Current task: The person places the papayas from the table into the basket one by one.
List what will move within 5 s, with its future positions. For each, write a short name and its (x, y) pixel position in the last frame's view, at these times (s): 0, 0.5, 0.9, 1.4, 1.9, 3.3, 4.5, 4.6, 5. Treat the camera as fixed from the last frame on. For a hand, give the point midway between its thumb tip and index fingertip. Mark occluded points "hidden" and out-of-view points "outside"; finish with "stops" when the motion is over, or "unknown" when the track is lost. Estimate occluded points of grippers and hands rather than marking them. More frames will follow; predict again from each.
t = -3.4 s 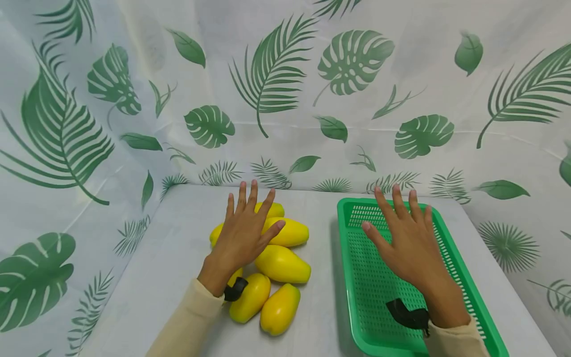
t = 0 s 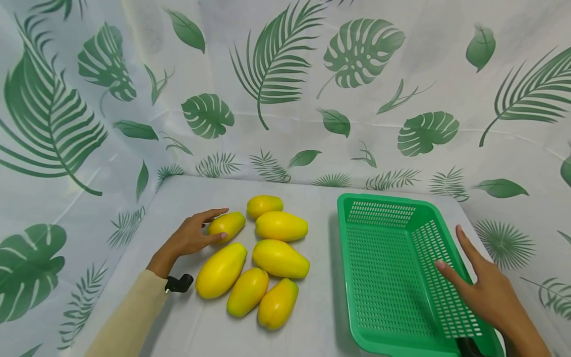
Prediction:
green plastic basket: (406, 274) (406, 274) (406, 274) (406, 274) (405, 270) (395, 270) (381, 268) stops
small yellow papaya: (227, 227) (227, 227) (227, 227) (227, 227) (227, 227) (226, 226) (225, 216) (226, 216) (239, 212)
left hand: (237, 222) (238, 223) (239, 223) (239, 222) (239, 222) (239, 222) (237, 215) (239, 213) (252, 210)
right hand: (456, 244) (459, 250) (460, 255) (458, 260) (458, 261) (448, 255) (431, 251) stops

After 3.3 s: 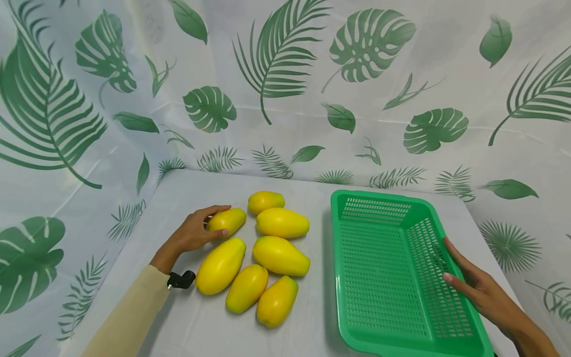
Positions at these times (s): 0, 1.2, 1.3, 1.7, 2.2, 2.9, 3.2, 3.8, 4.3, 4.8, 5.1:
green plastic basket: (398, 271) (383, 269) stops
small yellow papaya: (227, 222) (226, 212) (227, 212) (240, 208) (267, 210) (297, 220) (309, 226) (327, 239) (342, 251) (353, 265) (360, 273)
left hand: (239, 219) (238, 211) (240, 209) (253, 207) (278, 211) (310, 220) (321, 227) (342, 239) (357, 252) (368, 268) (374, 277)
right hand: (453, 256) (435, 252) stops

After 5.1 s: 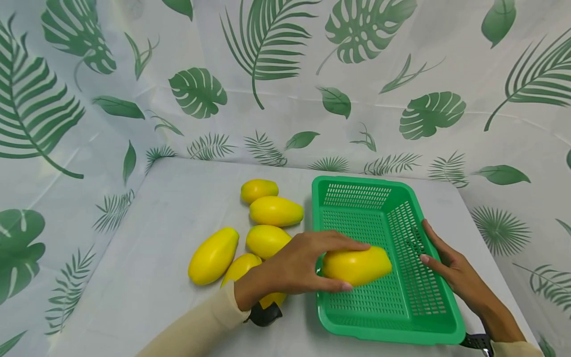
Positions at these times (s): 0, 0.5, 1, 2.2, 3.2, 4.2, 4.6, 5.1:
small yellow papaya: (357, 265) (361, 282) (363, 290) (394, 267) stops
left hand: (369, 266) (375, 282) (376, 291) (345, 275) (286, 246) (244, 239) (238, 241) (235, 244)

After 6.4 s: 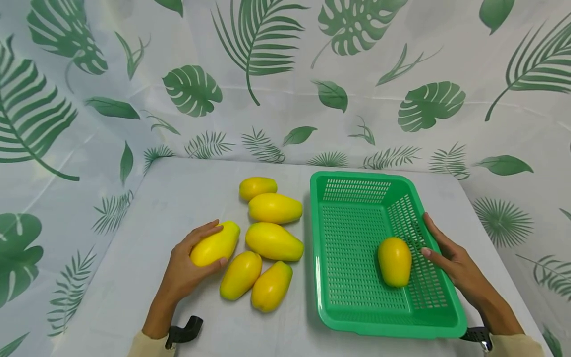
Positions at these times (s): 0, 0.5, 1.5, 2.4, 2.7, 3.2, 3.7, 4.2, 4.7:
large yellow papaya: (215, 246) (220, 244) (247, 252) (279, 259) (290, 261) (312, 268) (320, 269) (327, 266) (334, 266)
left hand: (235, 242) (242, 242) (268, 254) (301, 264) (311, 266) (333, 273) (341, 273) (348, 270) (355, 270)

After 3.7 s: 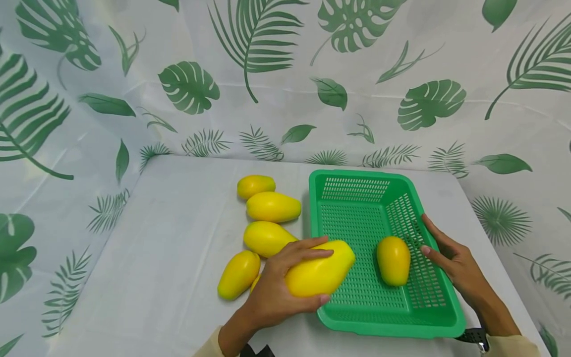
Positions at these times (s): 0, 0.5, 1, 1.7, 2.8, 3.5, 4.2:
large yellow papaya: (319, 270) (326, 267) (334, 267) (351, 272) (361, 281) stops
left hand: (341, 274) (347, 271) (354, 271) (373, 277) (374, 277) (345, 267) (309, 258)

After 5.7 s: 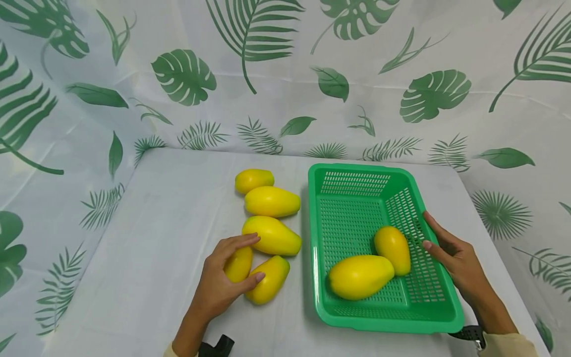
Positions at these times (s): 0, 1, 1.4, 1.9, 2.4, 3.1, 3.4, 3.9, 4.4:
small yellow papaya: (236, 269) (239, 275) (239, 275) (242, 273) (249, 272) (256, 266) (270, 262) (292, 257) (300, 258)
left hand: (271, 255) (269, 263) (268, 263) (271, 262) (278, 263) (286, 258) (302, 256) (324, 255) (333, 257)

